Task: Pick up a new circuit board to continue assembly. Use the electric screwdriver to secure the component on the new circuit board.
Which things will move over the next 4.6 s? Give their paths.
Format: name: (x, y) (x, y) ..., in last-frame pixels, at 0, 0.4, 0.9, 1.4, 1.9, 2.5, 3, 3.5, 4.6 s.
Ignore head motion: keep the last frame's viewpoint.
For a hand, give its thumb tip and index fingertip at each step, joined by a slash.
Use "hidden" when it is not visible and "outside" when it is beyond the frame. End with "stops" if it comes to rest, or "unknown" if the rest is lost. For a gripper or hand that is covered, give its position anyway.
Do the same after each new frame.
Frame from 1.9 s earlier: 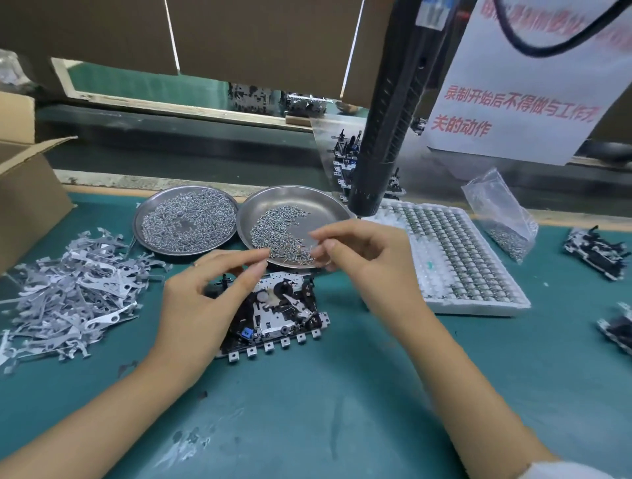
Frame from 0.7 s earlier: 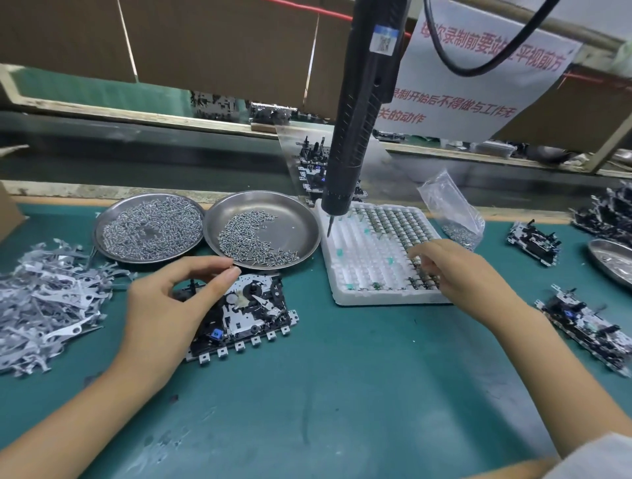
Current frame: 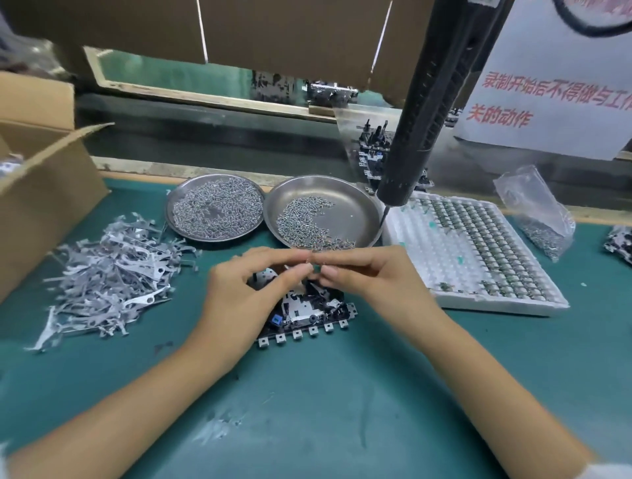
black electric screwdriver: (434, 94) (434, 94) (434, 94) (434, 94) (434, 94) (434, 94) (466, 65) (414, 116) (387, 152)
black and silver circuit board: (304, 308) (304, 308) (304, 308) (304, 308) (304, 308) (298, 306) (297, 302) (296, 300) (290, 306)
small green and metal component: (316, 267) (317, 267) (317, 269) (310, 293) (293, 320) (299, 320) (301, 316) (299, 314) hidden
left hand: (309, 268)/(313, 250) (313, 272)/(315, 255) (316, 276)/(319, 261) (308, 279)/(309, 252) (279, 261)/(295, 266) (306, 327)/(310, 287) (310, 326)/(310, 311) (308, 325)/(312, 306) (310, 326)/(302, 312)
right hand: (324, 271)/(312, 252) (320, 275)/(314, 255) (319, 274)/(313, 253) (315, 294)/(306, 277) (302, 320)/(295, 314) (307, 323)/(298, 309) (410, 146)/(477, 108) (338, 163)/(366, 160) (314, 195)/(341, 186)

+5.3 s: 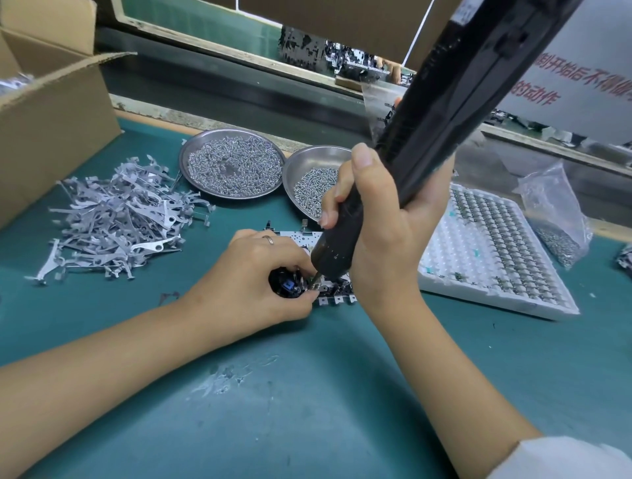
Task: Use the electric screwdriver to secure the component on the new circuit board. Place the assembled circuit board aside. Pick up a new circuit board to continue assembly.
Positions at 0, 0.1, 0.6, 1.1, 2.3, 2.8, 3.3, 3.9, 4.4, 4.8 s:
black electric screwdriver: (439, 119) (445, 117) (453, 119) (501, 49) stops
black and silver circuit board: hidden hidden hidden hidden hidden hidden hidden (310, 284) (307, 261) (309, 261)
left hand: (320, 294)/(316, 284) (320, 295)/(322, 282) (318, 295)/(324, 276) (281, 203)/(294, 197) (313, 199)/(319, 192) unknown
right hand: (351, 151)/(384, 147) (353, 151)/(390, 148) (369, 151)/(397, 150) (327, 246)/(326, 226) (388, 257)/(380, 228) (378, 244)/(365, 209) (390, 232)/(383, 197) (306, 315)/(310, 264) (320, 283)/(325, 248) (352, 234)/(338, 224)

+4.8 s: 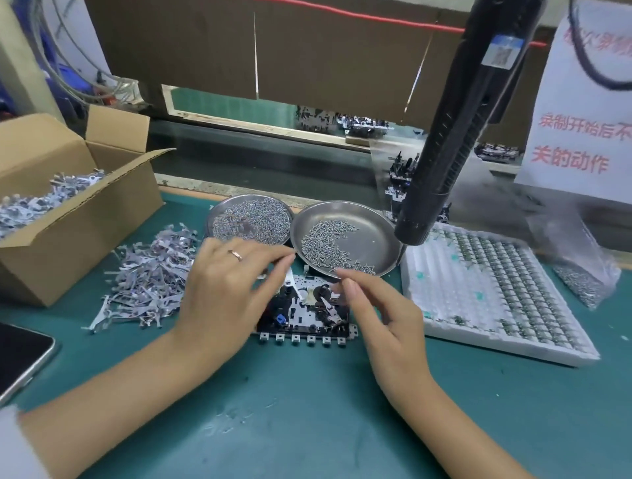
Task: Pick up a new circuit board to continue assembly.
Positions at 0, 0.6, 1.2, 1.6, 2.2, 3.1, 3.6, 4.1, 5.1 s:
flat silver metal lever: (292, 282) (313, 302) (309, 315) (303, 319) (327, 313) stops
left hand: (294, 260)/(291, 255) (315, 292)/(312, 292) (311, 303)/(300, 309) (305, 314)/(301, 318) (306, 318)/(310, 307) (276, 225)/(277, 220) (269, 217)/(268, 218) (298, 261)/(301, 254) (312, 277)/(310, 261)
right hand: (337, 287)/(325, 278) (327, 307)/(324, 295) (325, 313)/(316, 299) (311, 329)/(306, 310) (335, 302)/(326, 302) (336, 301)/(327, 300) (339, 297)/(329, 299) (354, 261)/(345, 238) (354, 244)/(352, 227)

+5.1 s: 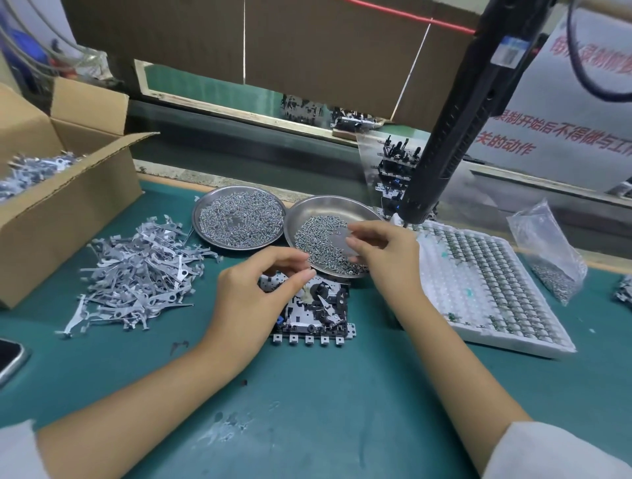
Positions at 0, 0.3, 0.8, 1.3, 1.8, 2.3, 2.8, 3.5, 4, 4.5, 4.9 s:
small green and metal component: hidden hidden hidden hidden hidden hidden hidden hidden (369, 271) (333, 279) (332, 278)
left hand: (312, 274)/(310, 257) (312, 275)/(312, 260) (326, 282)/(325, 263) (326, 283)/(320, 258) (328, 282)/(318, 260) (330, 292)/(333, 263) (316, 272)/(324, 262) (315, 270)/(315, 256) (321, 277)/(323, 260) (326, 285)/(331, 265) (328, 288)/(334, 272)
right hand: (350, 239)/(348, 223) (342, 242)/(346, 228) (335, 266)/(335, 256) (330, 277)/(333, 265) (329, 278)/(333, 266) (332, 284)/(328, 267) (447, 276)/(442, 270) (517, 310)/(493, 301) (372, 283)/(372, 270) (336, 288)/(336, 270) (337, 284)/(334, 269)

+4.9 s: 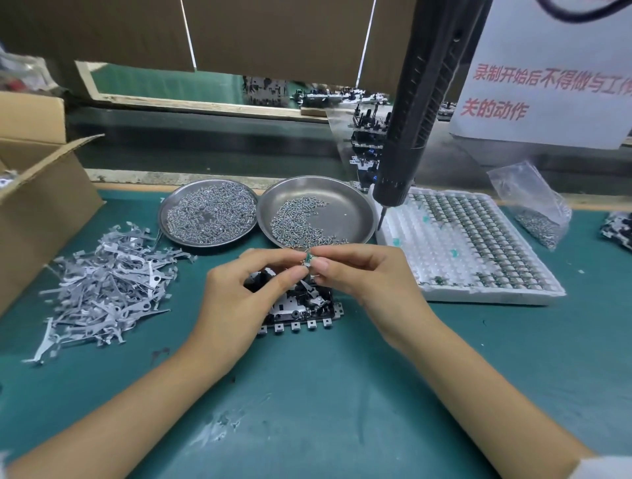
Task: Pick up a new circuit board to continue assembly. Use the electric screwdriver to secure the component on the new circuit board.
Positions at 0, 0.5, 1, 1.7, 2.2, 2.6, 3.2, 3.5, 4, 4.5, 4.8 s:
black electric screwdriver: (421, 94) (421, 94) (421, 94) (421, 94) (421, 94) (421, 94) (379, 97) (358, 132) (348, 146) (341, 144) (375, 140)
black and silver circuit board: (294, 298) (294, 298) (294, 298) (294, 298) (279, 297) (283, 298) (284, 293) (274, 298) stops
small green and metal component: (307, 260) (302, 268) (286, 297) (278, 313) (280, 310) (285, 310) (287, 306) hidden hidden hidden (285, 309)
left hand: (304, 271)/(308, 253) (308, 270)/(302, 238) (253, 263)/(262, 247) (266, 276)/(275, 266) (286, 319)/(291, 280) (288, 322)/(292, 301) (288, 319)/(293, 297) (288, 318)/(288, 299) (291, 319)/(287, 299) (287, 321)/(287, 301) (285, 321)/(291, 299)
right hand: (314, 265)/(309, 250) (307, 272)/(298, 259) (292, 301)/(283, 292) (285, 314)/(278, 309) (289, 314)/(282, 303) (358, 221)/(361, 199) (318, 142)/(344, 139) (287, 183)/(312, 178) (284, 184)/(307, 168) (279, 193)/(300, 170) (304, 180)/(328, 166)

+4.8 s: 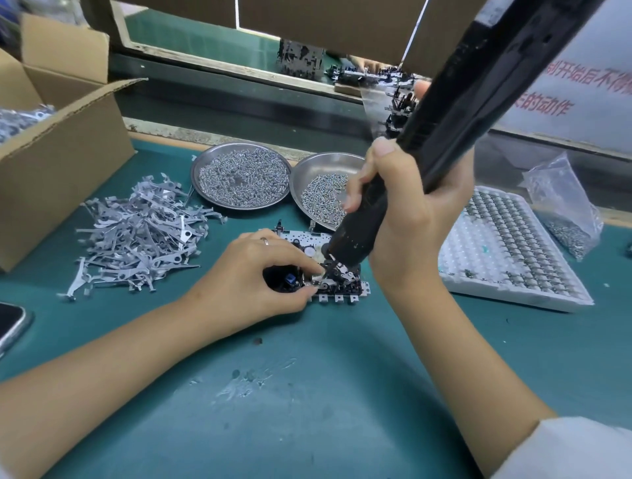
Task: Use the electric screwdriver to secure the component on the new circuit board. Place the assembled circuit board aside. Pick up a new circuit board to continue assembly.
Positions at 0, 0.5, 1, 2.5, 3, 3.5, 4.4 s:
black electric screwdriver: (449, 114) (431, 102) (525, 31) stops
black and silver circuit board: (314, 268) (316, 267) (324, 273) outside outside outside hidden
black and silver circuit board: hidden hidden hidden hidden hidden (404, 104) (317, 263)
left hand: (314, 292)/(324, 271) (320, 291)/(326, 266) (249, 193)/(271, 185) unknown
right hand: (367, 147)/(397, 135) (371, 152)/(412, 122) (271, 309)/(277, 294) (386, 244)/(375, 213) (386, 243)/(373, 216) (394, 238)/(384, 211) (329, 300)/(323, 257)

